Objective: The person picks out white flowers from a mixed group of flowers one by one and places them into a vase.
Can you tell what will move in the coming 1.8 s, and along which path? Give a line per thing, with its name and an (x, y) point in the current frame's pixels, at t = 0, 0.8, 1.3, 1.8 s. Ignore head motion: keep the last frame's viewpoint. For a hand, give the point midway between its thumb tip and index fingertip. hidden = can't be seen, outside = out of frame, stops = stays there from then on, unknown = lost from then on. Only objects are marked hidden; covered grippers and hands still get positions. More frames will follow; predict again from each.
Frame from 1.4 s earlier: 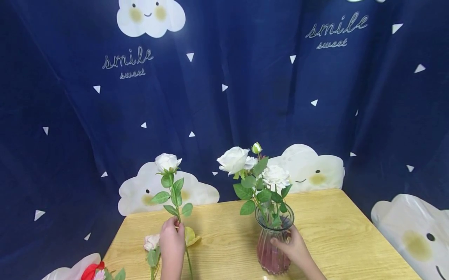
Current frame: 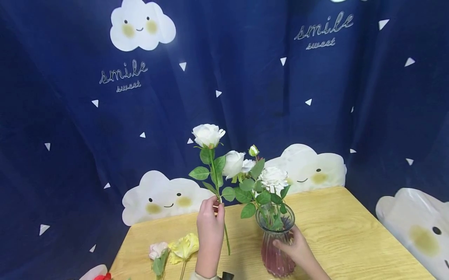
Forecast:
single white rose with leafy stem: (213, 171) (235, 150) (248, 143) (253, 155)
left hand: (222, 203) (245, 188) (257, 180) (263, 191)

